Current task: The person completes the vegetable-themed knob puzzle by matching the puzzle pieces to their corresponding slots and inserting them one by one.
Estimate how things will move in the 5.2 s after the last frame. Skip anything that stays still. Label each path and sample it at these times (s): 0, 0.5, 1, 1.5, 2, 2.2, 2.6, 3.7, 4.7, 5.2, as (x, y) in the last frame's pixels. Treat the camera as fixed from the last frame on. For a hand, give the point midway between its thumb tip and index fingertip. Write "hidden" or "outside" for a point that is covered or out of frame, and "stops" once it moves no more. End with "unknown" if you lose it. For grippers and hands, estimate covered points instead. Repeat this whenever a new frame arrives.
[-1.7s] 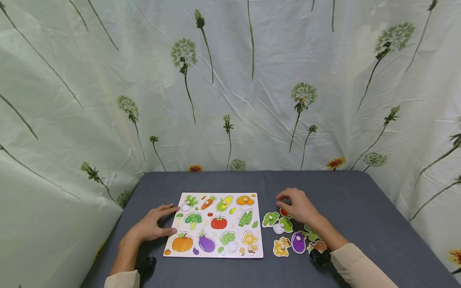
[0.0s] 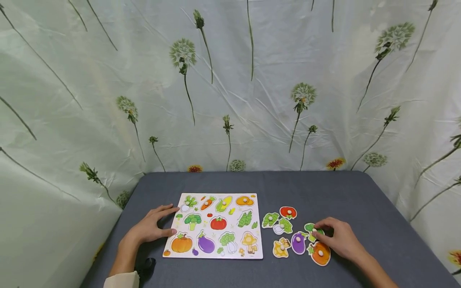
green broccoli puzzle piece: (313, 231) (312, 231) (307, 221) (293, 216) (279, 212) (270, 210) (260, 207) (224, 211) (201, 217) (193, 220)
right hand: (311, 234) (312, 233) (307, 224) (293, 219) (278, 215) (269, 213) (259, 210) (224, 214) (199, 218) (191, 219)

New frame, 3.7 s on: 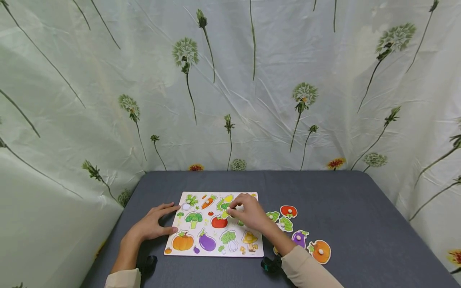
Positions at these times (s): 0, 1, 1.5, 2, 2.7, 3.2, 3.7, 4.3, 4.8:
green broccoli puzzle piece: (225, 210) (202, 216) (194, 218) stops
right hand: (225, 213) (200, 217) (192, 217) (189, 219) (189, 220) (192, 217) (205, 213) (228, 208) (253, 207)

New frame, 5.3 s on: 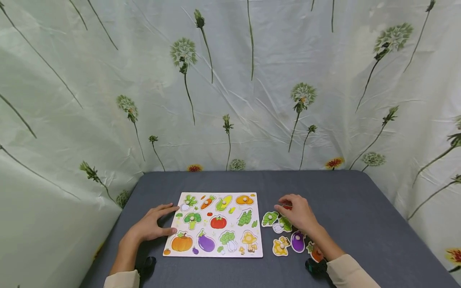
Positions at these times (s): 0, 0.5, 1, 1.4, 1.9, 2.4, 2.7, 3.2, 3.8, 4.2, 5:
red tomato puzzle piece: (288, 212) (288, 212) (287, 211) (287, 211) (290, 210) (288, 207) (285, 206) (274, 205) (261, 204) (247, 205) (229, 213)
right hand: (276, 207) (290, 210) (289, 214) (288, 214) (289, 210) (287, 208) (283, 206) (271, 204) (257, 204) (244, 206) (225, 213)

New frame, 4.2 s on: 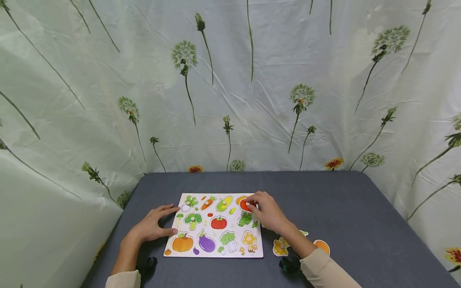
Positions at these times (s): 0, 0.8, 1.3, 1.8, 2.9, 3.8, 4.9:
red tomato puzzle piece: (247, 206) (229, 213) (222, 218) (219, 222) stops
right hand: (244, 206) (225, 213) (219, 218) (215, 222) (215, 223) (233, 214) (265, 217)

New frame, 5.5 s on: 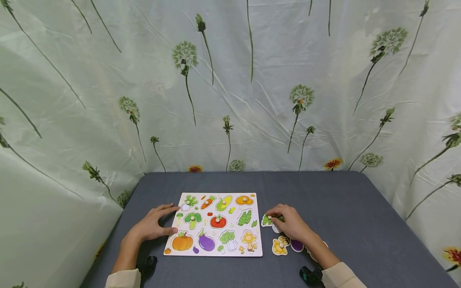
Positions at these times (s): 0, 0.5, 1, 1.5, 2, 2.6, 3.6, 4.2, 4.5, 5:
green pea pods puzzle piece: (269, 219) (269, 220) (267, 217) (269, 214) (269, 213) (258, 214) (245, 218) stops
right hand: (267, 219) (266, 219) (267, 218) (269, 216) (268, 216) (257, 216) (242, 219) (242, 220) (242, 221) (247, 218)

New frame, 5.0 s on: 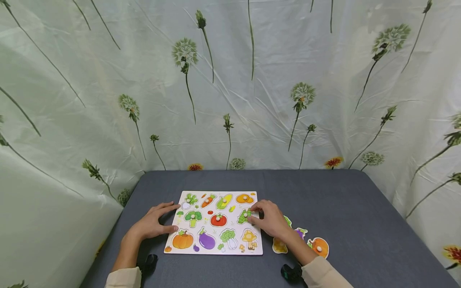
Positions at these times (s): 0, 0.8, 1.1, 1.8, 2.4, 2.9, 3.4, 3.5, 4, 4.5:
orange pumpkin puzzle piece: (319, 248) (319, 248) (319, 248) (318, 250) (318, 250) (314, 236) (299, 225) (294, 223) (271, 218) (249, 219)
right hand: (247, 217) (290, 215) (301, 227) (314, 247) (316, 249) (312, 237) (296, 227) (292, 225) (269, 220) (247, 220)

